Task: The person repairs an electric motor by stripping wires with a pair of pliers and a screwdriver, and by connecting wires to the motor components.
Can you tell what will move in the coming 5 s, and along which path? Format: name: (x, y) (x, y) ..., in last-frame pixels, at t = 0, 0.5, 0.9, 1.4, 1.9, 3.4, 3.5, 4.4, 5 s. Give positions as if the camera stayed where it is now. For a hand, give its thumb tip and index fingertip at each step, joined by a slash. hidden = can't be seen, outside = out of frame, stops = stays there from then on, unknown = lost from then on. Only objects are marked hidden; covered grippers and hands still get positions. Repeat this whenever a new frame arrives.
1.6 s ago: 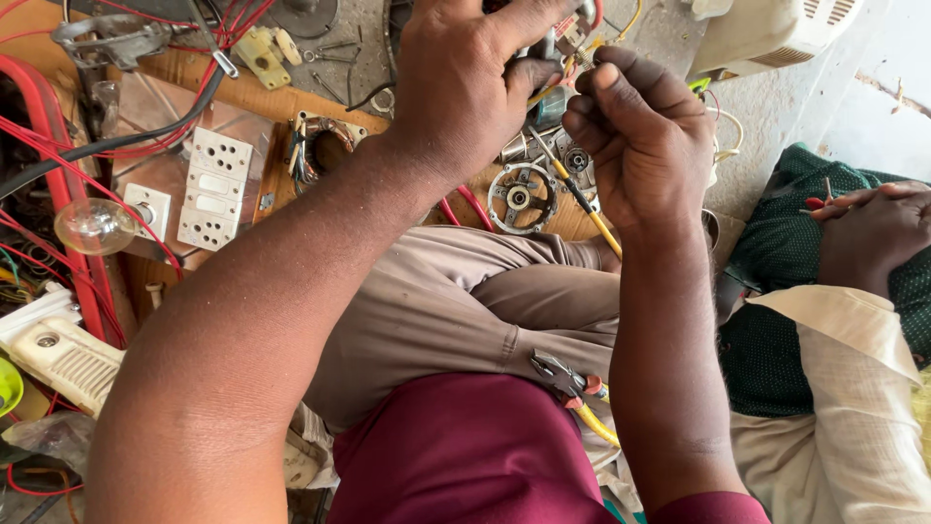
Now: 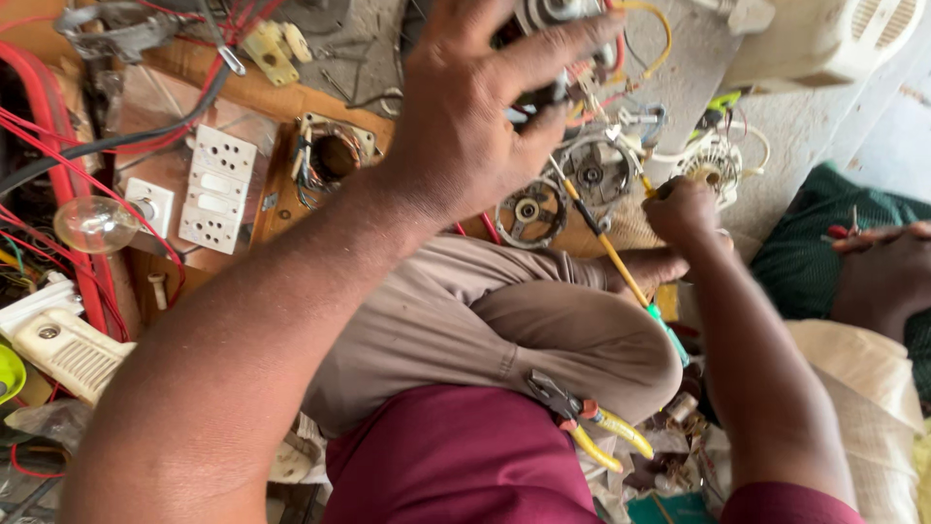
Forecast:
yellow-handled screwdriver: (649, 188) (738, 169) (660, 159) (654, 152) (651, 155) (665, 131) (666, 133) (664, 140) (660, 142)
electric motor assembly with wires: (547, 32) (546, 50) (545, 63) (543, 79) (540, 84) (548, 74) stops
right hand: (647, 204)/(661, 201) (732, 204)/(754, 150) (657, 186)/(675, 156) (666, 178)/(676, 151) (672, 177)/(679, 153) (623, 122)/(625, 76) (617, 122)/(619, 86) (620, 96)/(618, 99) (628, 88)/(618, 93)

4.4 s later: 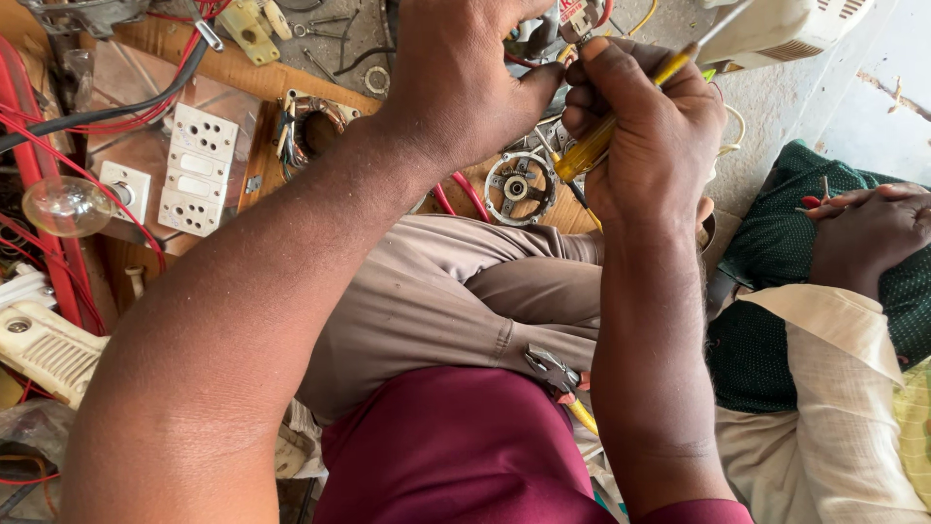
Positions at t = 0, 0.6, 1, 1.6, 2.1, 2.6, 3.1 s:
yellow-handled screwdriver: (647, 90) (643, 93) (647, 97) (652, 86) (651, 85) (648, 106) (627, 94)
right hand: (604, 47)/(602, 53) (611, 39)/(601, 46) (616, 44)/(605, 40) (625, 39)/(615, 42) (626, 37)/(608, 38) (623, 49)/(605, 39) (597, 42)/(578, 32)

